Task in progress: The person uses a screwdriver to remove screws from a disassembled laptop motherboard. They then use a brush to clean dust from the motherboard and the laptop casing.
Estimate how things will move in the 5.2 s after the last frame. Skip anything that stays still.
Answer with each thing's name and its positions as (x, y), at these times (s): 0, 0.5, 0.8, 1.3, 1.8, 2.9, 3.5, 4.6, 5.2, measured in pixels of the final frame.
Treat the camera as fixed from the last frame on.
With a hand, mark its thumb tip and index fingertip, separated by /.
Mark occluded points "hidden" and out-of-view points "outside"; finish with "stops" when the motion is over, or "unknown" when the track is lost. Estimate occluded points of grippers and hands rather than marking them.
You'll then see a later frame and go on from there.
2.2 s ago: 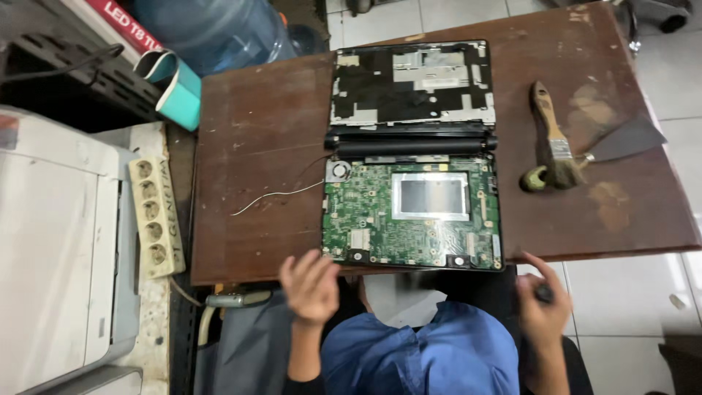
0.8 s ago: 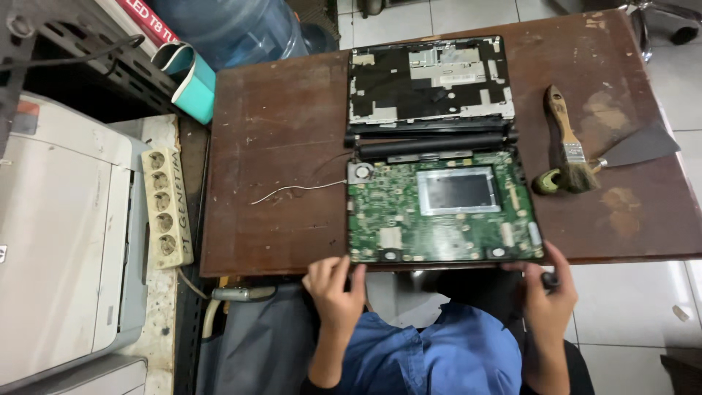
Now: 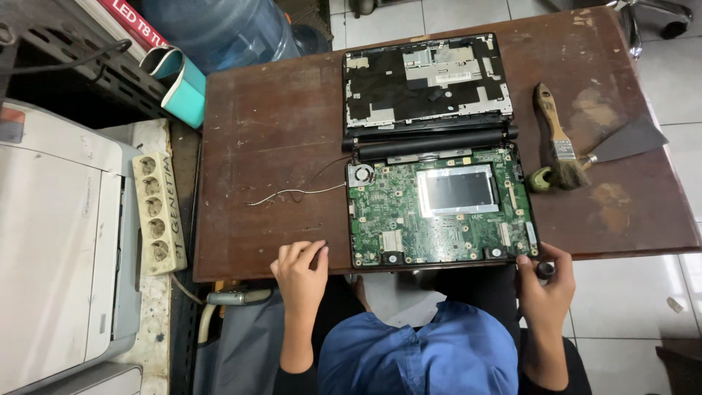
gray and black screwdriver: (545, 269) (600, 299) (649, 316) (654, 249) (654, 253) (649, 261) (653, 267) (616, 235) (604, 233)
left hand: (324, 250)/(325, 243) (399, 251)/(404, 253) (499, 254)/(501, 258) (499, 244)/(505, 242) (508, 251)/(513, 248) (497, 249)/(499, 249) (498, 248)/(503, 250) (492, 256)/(506, 247) (494, 257)/(503, 249)
right hand: (524, 259)/(538, 249) (603, 293)/(612, 281) (649, 332)/(680, 301) (636, 253)/(663, 230) (636, 254)/(666, 237) (637, 262)/(663, 247) (641, 266)/(664, 255) (594, 240)/(621, 218) (581, 239)/(607, 216)

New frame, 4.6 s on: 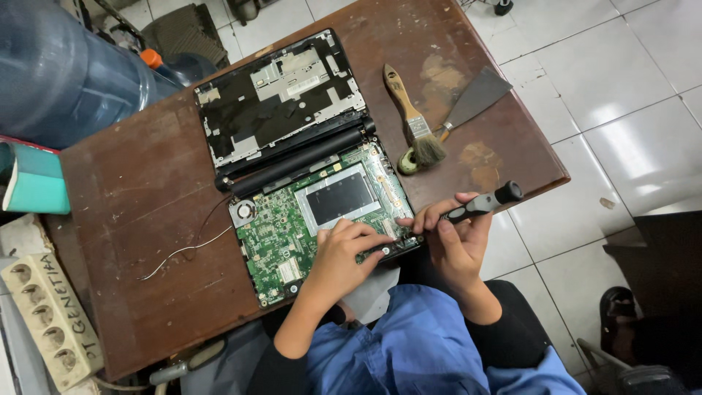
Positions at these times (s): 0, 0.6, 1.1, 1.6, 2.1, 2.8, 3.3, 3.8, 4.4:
gray and black screwdriver: (461, 213) (451, 214) (407, 226) (449, 204) (469, 208) (485, 211) (493, 213) (480, 215) (452, 213)
left hand: (382, 256)/(390, 244) (383, 256)/(389, 247) (384, 259)/(388, 242) (383, 248)/(385, 236) (389, 252)/(389, 250) (388, 243)/(383, 245) stops
right hand: (445, 223)/(461, 194) (434, 226)/(449, 196) (380, 240)/(385, 232) (412, 215)/(418, 207) (435, 213)/(437, 211) (453, 212)/(451, 213) (462, 213)/(458, 212) (449, 217)/(446, 215) (423, 215)/(423, 215)

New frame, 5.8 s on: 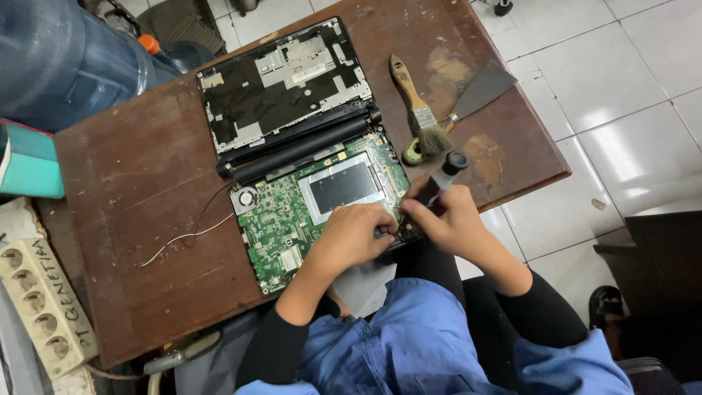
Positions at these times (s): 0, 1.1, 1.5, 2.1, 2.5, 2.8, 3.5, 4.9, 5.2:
gray and black screwdriver: (432, 190) (412, 228) (430, 226) (410, 221) (418, 224) (397, 240) (395, 239) (402, 234) (408, 248)
left hand: (391, 240)/(390, 234) (383, 241)/(390, 231) (411, 240)/(415, 236) (389, 236)/(393, 230) (390, 236)/(391, 233) (388, 236)/(383, 235) (407, 250)/(402, 231) (413, 243)/(404, 225) (417, 250)/(410, 227)
right hand: (403, 203)/(407, 199) (380, 228)/(402, 235) (431, 240)/(466, 152) (393, 235)/(391, 208) (397, 232)/(403, 213) (394, 251)/(377, 225) (385, 242)/(379, 223) (398, 255)/(390, 213) (379, 253)/(401, 243)

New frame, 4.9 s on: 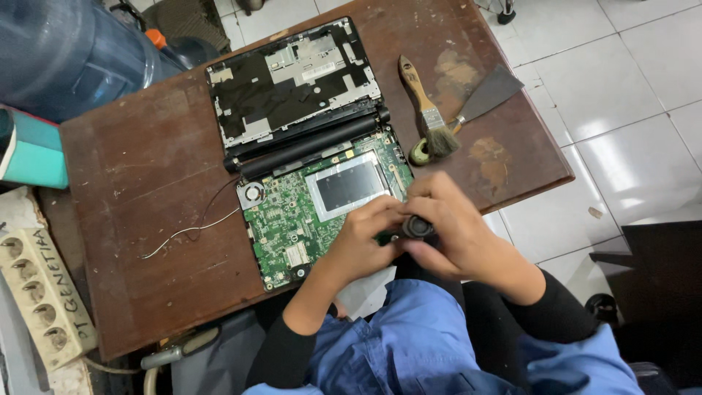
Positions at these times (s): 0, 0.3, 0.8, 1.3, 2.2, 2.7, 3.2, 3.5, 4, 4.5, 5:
gray and black screwdriver: (412, 228) (417, 243) (412, 230) (415, 241) (411, 241) (408, 234) (427, 232) (422, 229) (418, 231) (416, 229) (420, 225)
right hand: (408, 249)/(401, 208) (388, 247)/(411, 237) (415, 237)/(403, 212) (423, 257)/(382, 212) (379, 243)/(397, 225) (393, 230)/(405, 228) (403, 237)/(408, 224) (420, 257)/(402, 199) (390, 239)/(409, 226) (396, 237)/(413, 223) (401, 236)/(413, 220)

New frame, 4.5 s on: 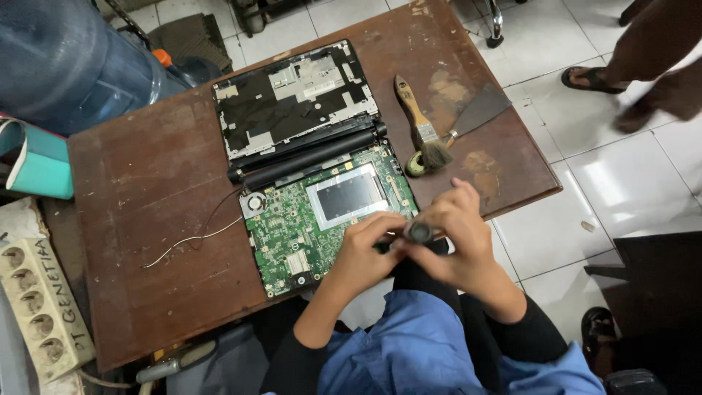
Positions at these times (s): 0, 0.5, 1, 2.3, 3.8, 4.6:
gray and black screwdriver: (414, 233) (417, 229) (422, 214) (477, 233) (509, 257) (507, 258)
left hand: (409, 240)/(411, 227) (413, 251)/(410, 224) (410, 233)/(412, 221) (209, 291)/(210, 284) (383, 257)/(385, 257) (381, 254)/(380, 253)
right hand: (395, 241)/(410, 227) (399, 239)/(410, 224) (415, 228)/(407, 210) (497, 230)/(494, 230) (534, 258)/(532, 254) (527, 258)/(527, 254)

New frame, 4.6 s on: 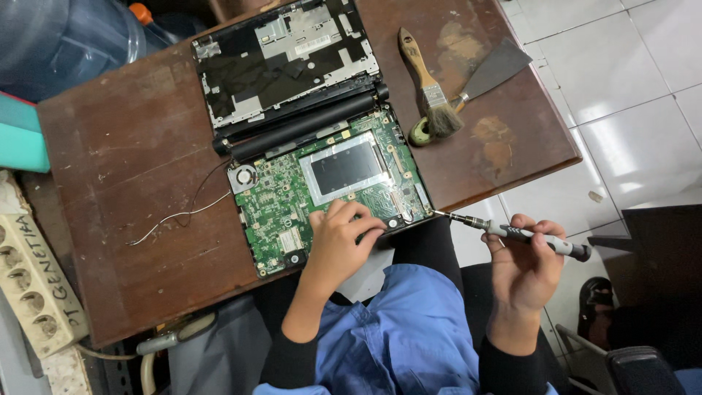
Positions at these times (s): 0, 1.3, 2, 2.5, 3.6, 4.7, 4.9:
gray and black screwdriver: (518, 234) (514, 234) (510, 237) (487, 231) (467, 232) (439, 224) (442, 228)
right hand: (540, 235)/(540, 230) (537, 235)/(536, 229) (532, 237)/(533, 232) (489, 230)/(527, 205) (463, 235)/(491, 208) (407, 226)/(420, 205) (409, 228)/(424, 208)

